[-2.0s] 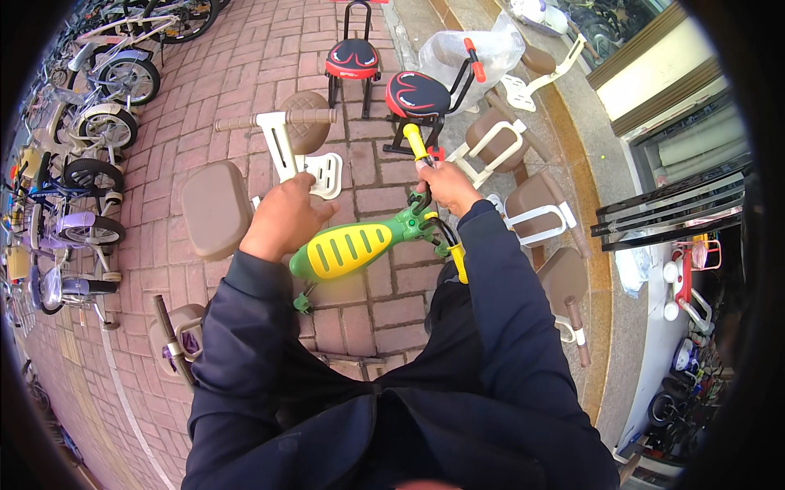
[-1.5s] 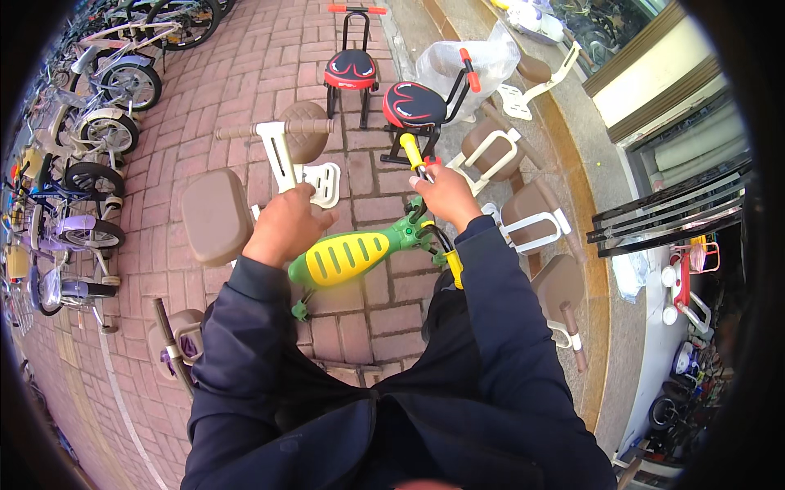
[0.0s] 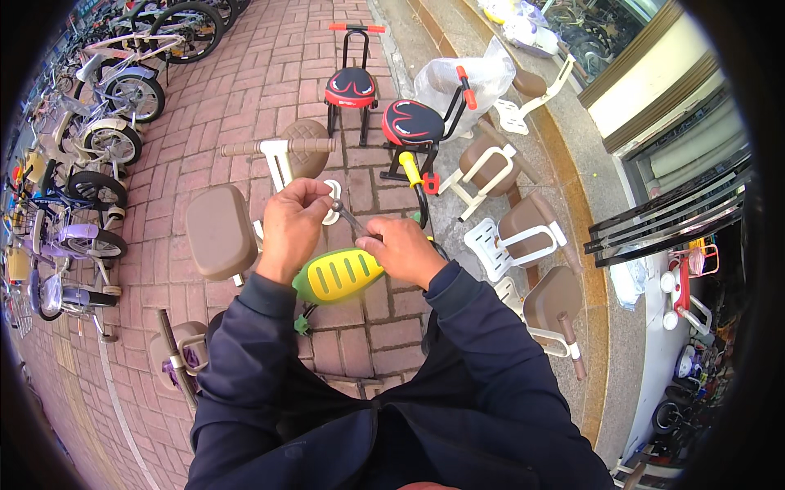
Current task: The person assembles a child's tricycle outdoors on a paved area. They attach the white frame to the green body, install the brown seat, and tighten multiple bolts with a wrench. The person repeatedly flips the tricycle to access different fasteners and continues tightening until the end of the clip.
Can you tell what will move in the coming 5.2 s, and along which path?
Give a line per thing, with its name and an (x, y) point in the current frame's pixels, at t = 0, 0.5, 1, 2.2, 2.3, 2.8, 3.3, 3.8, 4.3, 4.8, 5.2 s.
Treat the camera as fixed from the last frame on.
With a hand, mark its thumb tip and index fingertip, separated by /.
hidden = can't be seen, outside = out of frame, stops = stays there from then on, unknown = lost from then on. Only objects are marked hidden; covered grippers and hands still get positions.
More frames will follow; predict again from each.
green and yellow ride-on tricycle: (362, 267) (362, 267) (362, 267) (399, 251) (401, 256) (407, 238) (395, 213) (385, 233) (373, 246) (397, 237) (399, 262)
small silver wrench: (350, 219) (350, 216) hidden hidden hidden hidden hidden hidden hidden hidden (425, 200)
left hand: (328, 197)/(327, 192) (340, 206)/(337, 210) (294, 172)/(308, 186) (263, 161)/(286, 167) (264, 160)/(286, 166) (259, 160)/(283, 166) (263, 161)/(283, 168) (286, 170)/(295, 178) (318, 183)/(330, 189) (375, 225)/(388, 226) (384, 293)/(371, 258)
right hand: (361, 240)/(372, 239) (364, 230)/(370, 232) (437, 199)/(445, 197) (460, 163)/(452, 196) (458, 164)/(452, 198) (487, 157)/(474, 186) (469, 160)/(454, 178) (448, 197)/(434, 200) (394, 265)/(382, 278) (379, 261)/(384, 257) (424, 218)/(422, 230)

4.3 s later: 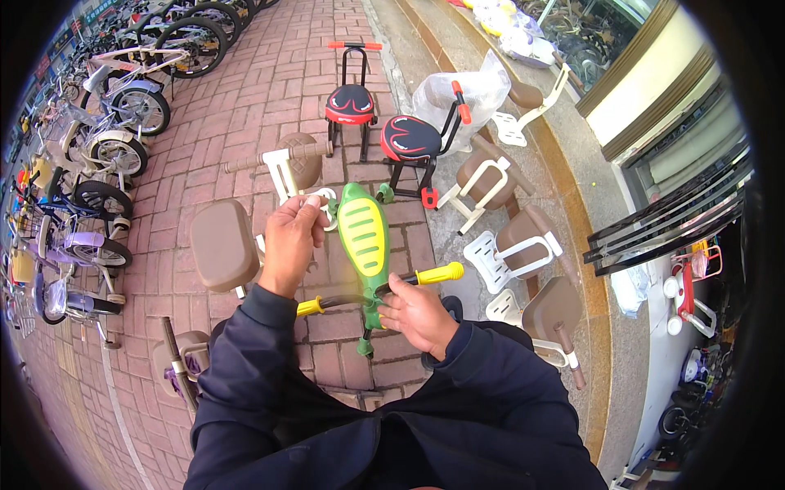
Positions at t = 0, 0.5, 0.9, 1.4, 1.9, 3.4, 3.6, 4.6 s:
green and yellow ride-on tricycle: (369, 260) (391, 250) (395, 275) (393, 274) stops
small silver wrench: hidden hidden (419, 214) (416, 217) (403, 228) (380, 244) (379, 244) (373, 249)
left hand: (315, 199)/(326, 204) (369, 239)/(383, 240) (379, 305)/(368, 271) (366, 317)/(362, 305) (366, 318)/(360, 306) (365, 319)/(359, 306) (365, 319)/(358, 307) (366, 316)/(365, 306)
right hand: (390, 277)/(379, 291) (374, 273)/(379, 269) (417, 232)/(416, 243) (418, 233)/(417, 241) (406, 241)/(407, 249) (385, 257)/(396, 262) (384, 260)/(396, 264) (380, 263)/(392, 267)

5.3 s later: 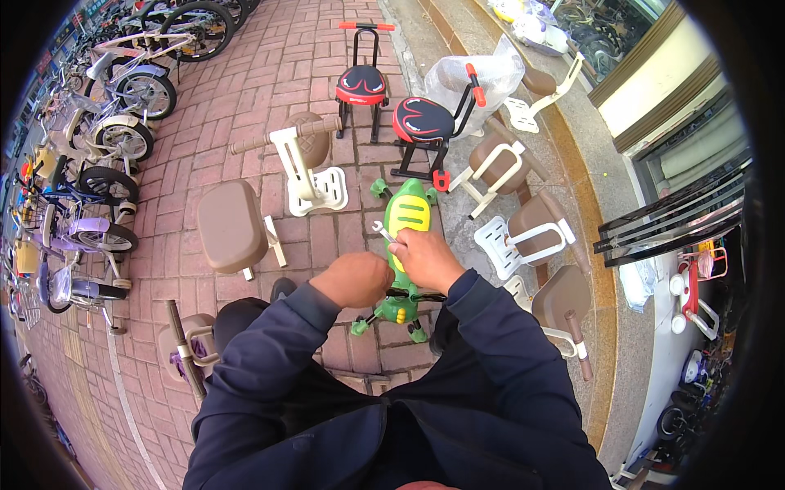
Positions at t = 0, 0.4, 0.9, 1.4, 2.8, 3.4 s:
small silver wrench: (384, 233) (383, 233) (382, 233) (407, 213) (389, 244) (323, 217)
left hand: (380, 292)/(376, 288) (381, 304)/(376, 296) (384, 300)/(373, 284) (362, 301)/(350, 283) (371, 271)/(356, 262) (300, 145)/(314, 151)
right hand: (391, 247)/(403, 250) (390, 247)/(403, 252) (390, 248)/(402, 252) (411, 228)/(421, 232) (402, 267)/(411, 266) (536, 182)/(506, 137)

